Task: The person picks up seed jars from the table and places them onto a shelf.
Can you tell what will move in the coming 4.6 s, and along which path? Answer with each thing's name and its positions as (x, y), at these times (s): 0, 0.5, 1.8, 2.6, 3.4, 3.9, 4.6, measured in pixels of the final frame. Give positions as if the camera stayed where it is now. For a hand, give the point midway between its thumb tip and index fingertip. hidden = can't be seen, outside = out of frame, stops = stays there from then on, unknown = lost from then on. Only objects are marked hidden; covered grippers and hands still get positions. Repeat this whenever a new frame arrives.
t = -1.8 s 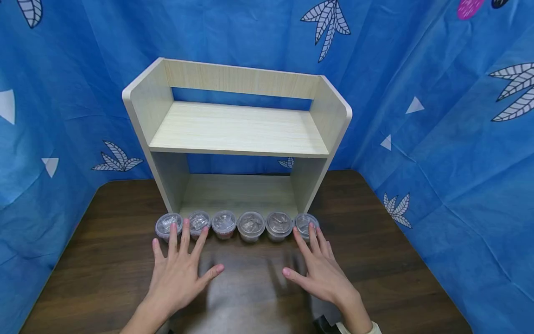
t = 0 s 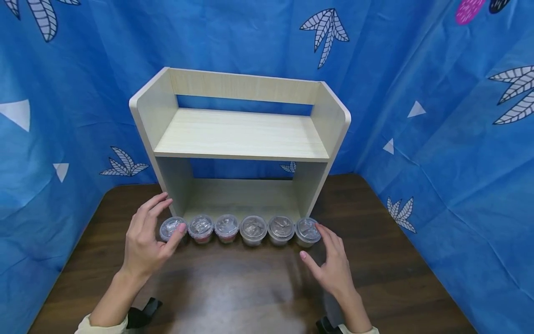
left hand: (172, 213) (161, 200) (144, 166) (137, 146) (136, 128) (137, 116) (142, 104)

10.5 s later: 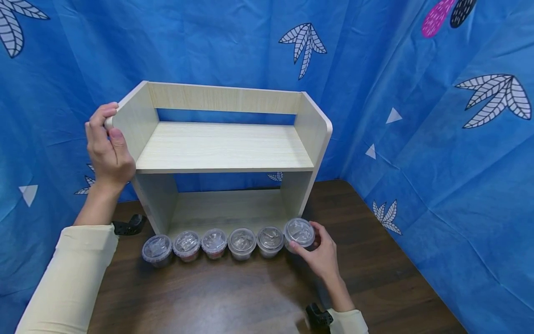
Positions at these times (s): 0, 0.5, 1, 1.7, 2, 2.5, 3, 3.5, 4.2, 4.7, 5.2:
clear plastic seed jar with lid: (299, 235) (298, 233) (300, 231) (303, 226) (304, 224) (305, 221) (303, 219) (305, 215) (304, 209) (304, 204) (304, 199)
right hand: (302, 235) (302, 232) (304, 229) (307, 225) (308, 223) (308, 220) (307, 217) (309, 212) (309, 205) (308, 201) (309, 197)

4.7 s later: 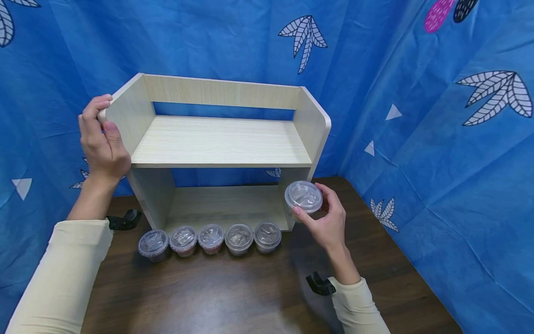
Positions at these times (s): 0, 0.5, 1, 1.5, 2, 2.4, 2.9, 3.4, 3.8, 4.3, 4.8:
clear plastic seed jar with lid: (302, 200) (302, 196) (302, 192) (304, 186) (309, 179) (310, 174) (309, 167) (307, 163) (306, 161) (302, 160) (299, 158)
right hand: (307, 198) (307, 194) (307, 188) (309, 182) (315, 175) (316, 169) (315, 162) (311, 159) (310, 156) (306, 155) (304, 152)

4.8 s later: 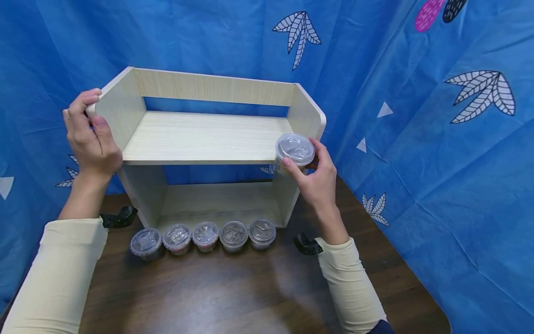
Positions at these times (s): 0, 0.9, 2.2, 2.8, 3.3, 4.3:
clear plastic seed jar with lid: (294, 154) (293, 150) (286, 142) (285, 139) stops
right hand: (299, 148) (298, 144) (294, 136) (294, 131) (295, 129) (295, 136)

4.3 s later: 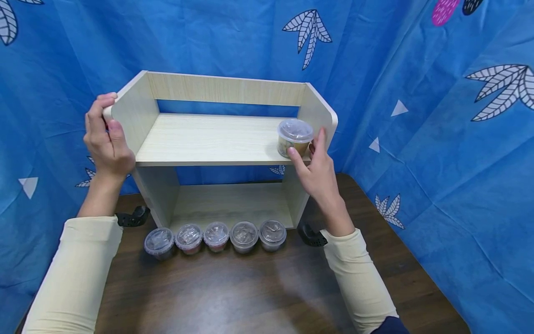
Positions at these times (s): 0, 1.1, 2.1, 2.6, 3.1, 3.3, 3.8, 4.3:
right hand: (306, 137) (311, 158) (312, 184) (309, 188) (304, 194) (302, 196) (299, 202) (293, 206)

